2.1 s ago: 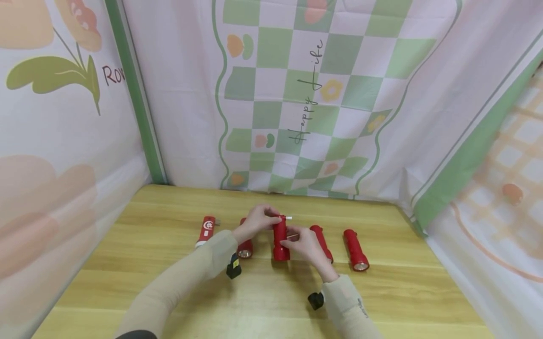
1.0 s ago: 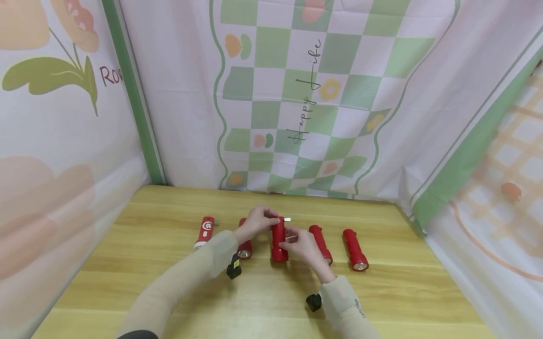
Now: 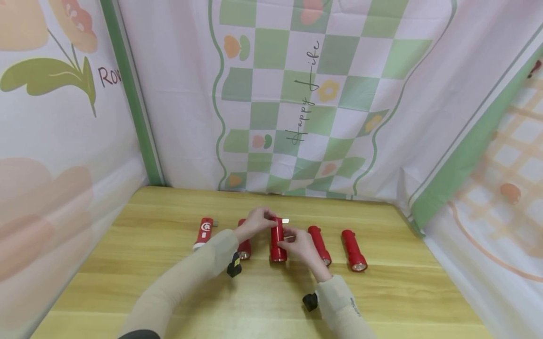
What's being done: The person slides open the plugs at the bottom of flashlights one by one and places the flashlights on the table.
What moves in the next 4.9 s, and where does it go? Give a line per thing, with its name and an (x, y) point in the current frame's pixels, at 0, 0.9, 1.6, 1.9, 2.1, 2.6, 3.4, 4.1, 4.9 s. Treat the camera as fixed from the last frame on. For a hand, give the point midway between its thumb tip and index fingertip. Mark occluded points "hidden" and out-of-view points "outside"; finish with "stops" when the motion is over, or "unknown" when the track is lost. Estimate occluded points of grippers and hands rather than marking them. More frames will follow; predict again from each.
left hand: (288, 221) (289, 222) (290, 226) (289, 226) (289, 227) (289, 224) (298, 214) (312, 218) (322, 225)
right hand: (291, 236) (292, 236) (291, 236) (292, 236) (291, 236) (296, 234) (312, 231) (324, 229) (334, 231)

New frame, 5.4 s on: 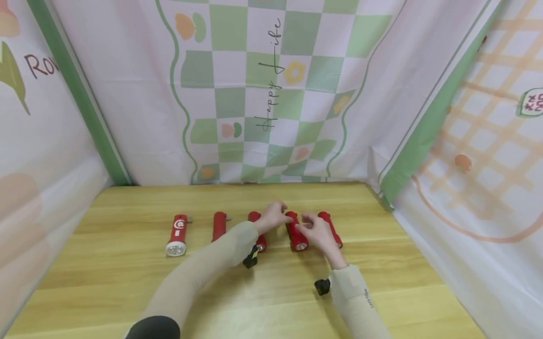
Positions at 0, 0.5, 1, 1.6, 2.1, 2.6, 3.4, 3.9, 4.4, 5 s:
red flashlight: (296, 232) (296, 232) (296, 231) (296, 232) (295, 232) (294, 228) (292, 225) (291, 223) stops
left hand: (302, 213) (301, 216) (302, 224) (303, 224) (304, 223) (301, 216) (298, 211) (296, 210) stops
right hand: (311, 220) (310, 224) (309, 227) (307, 228) (306, 228) (305, 225) (304, 222) (303, 220) stops

